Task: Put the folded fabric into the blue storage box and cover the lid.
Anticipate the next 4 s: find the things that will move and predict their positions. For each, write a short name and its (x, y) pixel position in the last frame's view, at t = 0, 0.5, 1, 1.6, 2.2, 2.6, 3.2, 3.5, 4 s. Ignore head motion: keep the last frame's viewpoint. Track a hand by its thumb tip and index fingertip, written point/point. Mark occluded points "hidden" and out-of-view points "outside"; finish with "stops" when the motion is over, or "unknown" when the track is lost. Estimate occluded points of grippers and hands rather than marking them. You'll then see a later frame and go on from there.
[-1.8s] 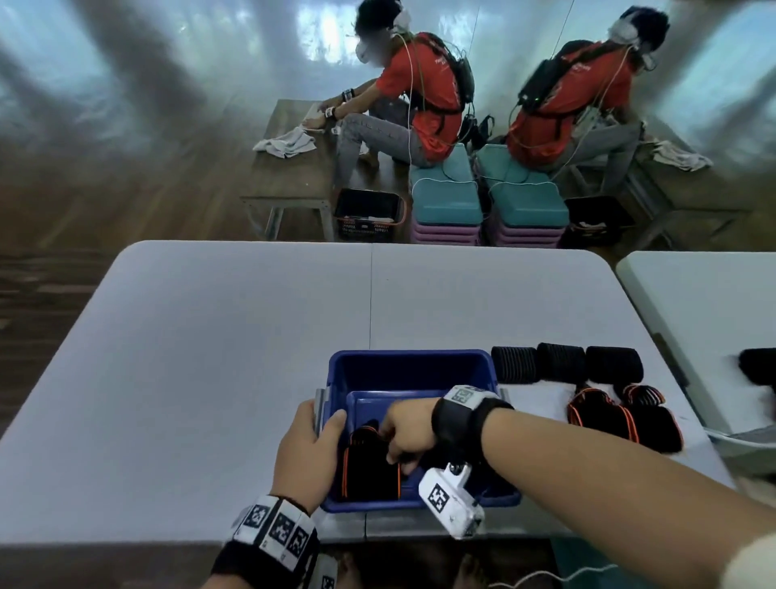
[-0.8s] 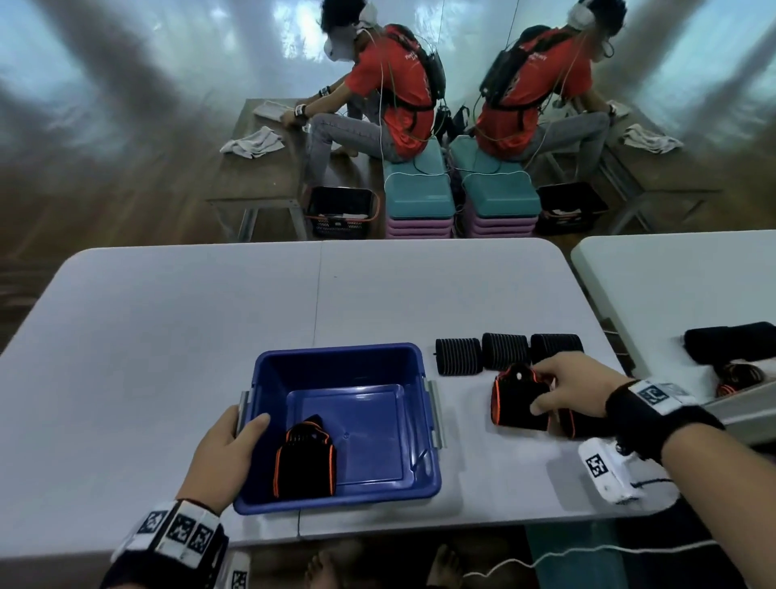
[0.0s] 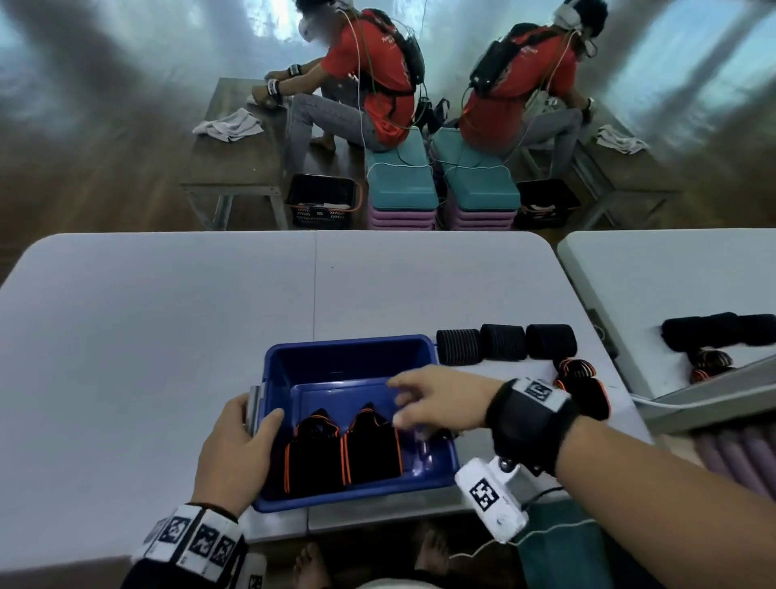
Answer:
black fabric wrap with orange trim: (314, 458) (314, 458) (313, 438) (311, 439) (314, 462) stops
black fabric wrap with orange trim: (583, 392) (574, 394) (425, 395) (416, 446) stops
black ribbed fabric roll: (458, 346) (458, 346) (458, 346) (458, 346) (448, 314) (323, 384) (319, 397) stops
black ribbed fabric roll: (503, 341) (503, 341) (503, 341) (503, 341) (503, 341) (503, 341) (501, 342) (499, 342) (375, 365)
left hand: (277, 411)/(267, 405) (406, 484)/(394, 453) (410, 480)/(394, 453) (409, 480)/(395, 454) (276, 414)/(264, 377) (270, 421)/(264, 374) stops
right hand: (396, 423)/(391, 400) (575, 406)/(578, 392) (434, 388)/(439, 362) (412, 382)/(420, 390) (459, 329)/(463, 311) (332, 384)/(345, 386) (461, 326)/(461, 332) (513, 351)/(497, 322) (379, 361)/(391, 370)

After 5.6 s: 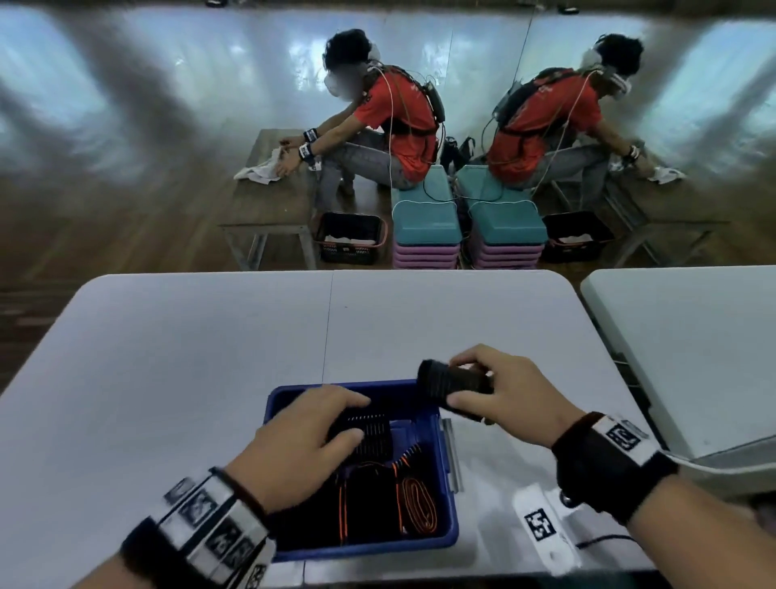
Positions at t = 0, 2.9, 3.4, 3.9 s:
blue lid with black handle: hidden hidden (512, 367) (350, 461)

